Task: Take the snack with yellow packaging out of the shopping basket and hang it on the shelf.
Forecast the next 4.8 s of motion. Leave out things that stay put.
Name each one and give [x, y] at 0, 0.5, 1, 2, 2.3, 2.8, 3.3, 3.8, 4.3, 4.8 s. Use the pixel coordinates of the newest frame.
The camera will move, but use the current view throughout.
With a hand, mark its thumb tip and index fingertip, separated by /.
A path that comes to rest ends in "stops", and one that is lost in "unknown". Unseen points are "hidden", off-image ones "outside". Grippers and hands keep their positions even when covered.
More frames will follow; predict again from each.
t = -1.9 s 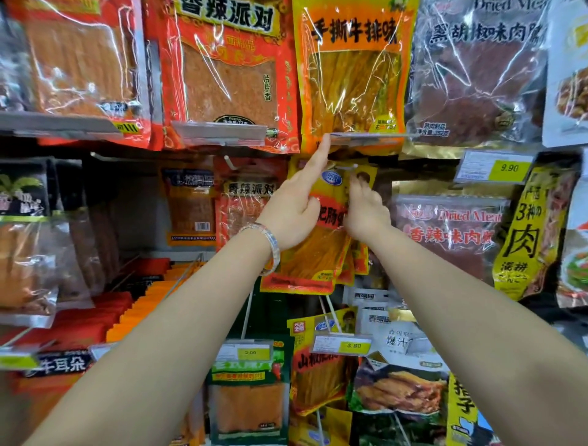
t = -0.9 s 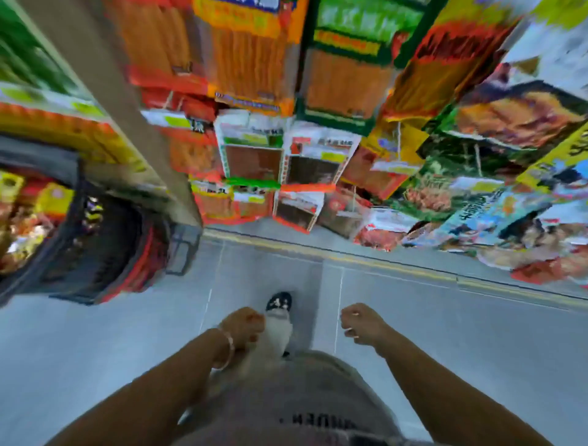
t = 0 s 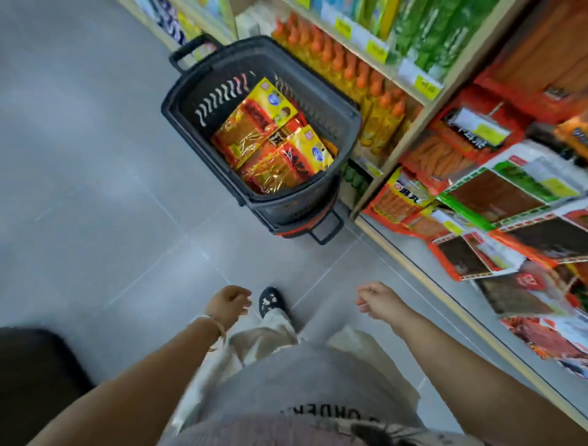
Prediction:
yellow snack packet: [289, 164] [289, 164] [294, 163] [264, 110] [213, 88] [204, 85] [262, 75] [357, 248] [474, 324] outside
yellow snack packet: [253, 122] [253, 122] [253, 122] [253, 122] [266, 136] [264, 128] [318, 136] [378, 369] outside outside
left hand: [241, 299]/[250, 297] [224, 183]/[231, 178] [239, 137]/[247, 133] [243, 114]/[242, 119] [200, 83]/[199, 88] [192, 84]/[202, 89] [257, 46]/[260, 63] [359, 234]/[359, 229] [482, 314]/[476, 310] outside
right hand: [362, 293]/[358, 293] [291, 164]/[288, 160] [292, 157]/[297, 177] [262, 105]/[268, 122] [269, 127]/[273, 139] [259, 123]/[268, 124] [330, 133]/[319, 127] [382, 381]/[373, 371] outside outside

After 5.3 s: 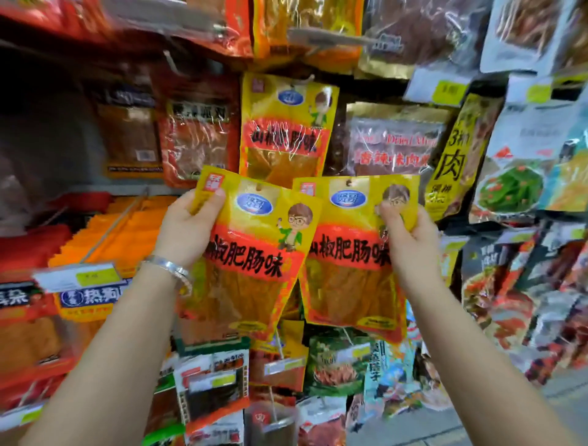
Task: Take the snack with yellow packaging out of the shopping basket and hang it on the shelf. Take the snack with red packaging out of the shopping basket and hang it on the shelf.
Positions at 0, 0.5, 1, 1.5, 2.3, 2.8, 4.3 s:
yellow snack packet: [246, 257] [238, 195] [236, 184] [244, 170] [318, 152] [311, 160] hidden
yellow snack packet: [354, 253] [323, 157] [319, 162] [316, 152] hidden hidden hidden
left hand: [223, 186]/[230, 191] [198, 124]/[206, 130] [201, 108]/[208, 116] [215, 88]/[222, 94] [269, 99]/[275, 35] [280, 103]/[285, 35] outside
right hand: [384, 199]/[377, 203] [351, 94]/[344, 102] [338, 102]/[340, 108] [321, 121]/[329, 118] [361, 79]/[349, 96] [345, 92]/[341, 117] outside

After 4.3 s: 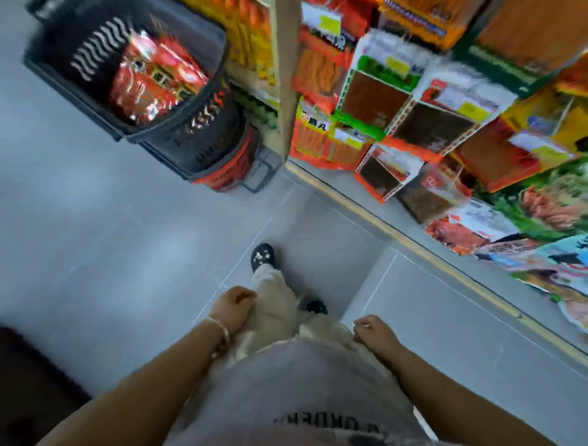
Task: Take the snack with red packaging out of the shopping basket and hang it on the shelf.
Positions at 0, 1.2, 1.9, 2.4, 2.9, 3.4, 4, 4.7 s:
red snack packet: [154, 92] [154, 92] [197, 120] [157, 73] [134, 73] [132, 76] [123, 51] [152, 2]
red snack packet: hidden [141, 75] [141, 75] [141, 75] [188, 108] [193, 114] [170, 91] [176, 86]
left hand: [250, 302]/[256, 300] [75, 120]/[83, 116] [107, 59]/[111, 53] [111, 50]/[113, 55] [120, 62]/[122, 68] [110, 47]/[116, 72] [97, 16]/[107, 45] outside
right hand: [354, 331]/[352, 335] [154, 82]/[152, 79] [185, 102]/[204, 132] [159, 57]/[167, 67] [197, 92]/[199, 99] [176, 101]/[211, 121] [176, 84]/[182, 87] [196, 99]/[191, 90]

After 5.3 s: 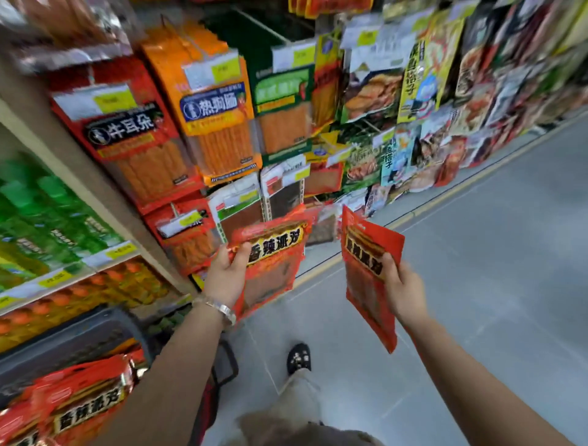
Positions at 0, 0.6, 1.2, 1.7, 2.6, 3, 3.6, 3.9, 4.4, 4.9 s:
red snack packet: [270, 260] [268, 38] outside outside outside outside outside outside outside hidden
red snack packet: [370, 274] [362, 41] outside outside outside hidden hidden hidden hidden hidden
left hand: [245, 239]/[245, 238] outside/[212, 14] outside outside outside outside outside outside [258, 9]/outside [309, 343]/[314, 343]
right hand: [384, 253]/[374, 270] outside outside outside outside outside outside outside [299, 4]/[300, 1] [363, 293]/[364, 291]

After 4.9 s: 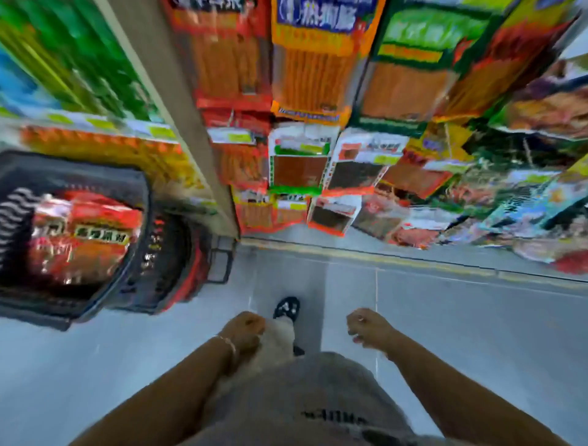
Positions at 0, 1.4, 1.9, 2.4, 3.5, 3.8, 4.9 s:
red snack packet: [92, 241] [92, 241] [106, 238] [102, 239] [23, 228] [14, 224] [127, 239]
red snack packet: hidden hidden hidden hidden [116, 244] [108, 242] [204, 346]
left hand: [263, 326]/[266, 331] outside/[4, 337] [21, 247]/[24, 243] [23, 250]/[26, 247] [10, 221]/[5, 230] [4, 220]/[1, 227] [111, 237]/[127, 236]
right hand: [350, 324]/[351, 324] [67, 269]/[64, 271] [119, 243]/[137, 248] [122, 240]/[130, 250] [112, 235]/[144, 244] [116, 241]/[132, 249] [204, 359]/[197, 352]

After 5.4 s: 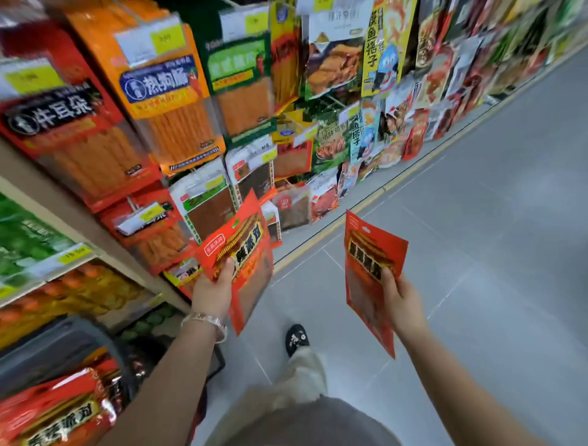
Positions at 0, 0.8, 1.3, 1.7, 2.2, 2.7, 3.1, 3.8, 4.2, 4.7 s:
red snack packet: [242, 260] outside outside outside outside outside outside outside outside outside
red snack packet: [371, 279] outside outside outside outside hidden hidden hidden hidden hidden
left hand: [228, 256]/[219, 261] outside outside outside outside outside outside outside outside outside
right hand: [388, 267]/[374, 268] outside outside outside outside outside outside outside outside outside

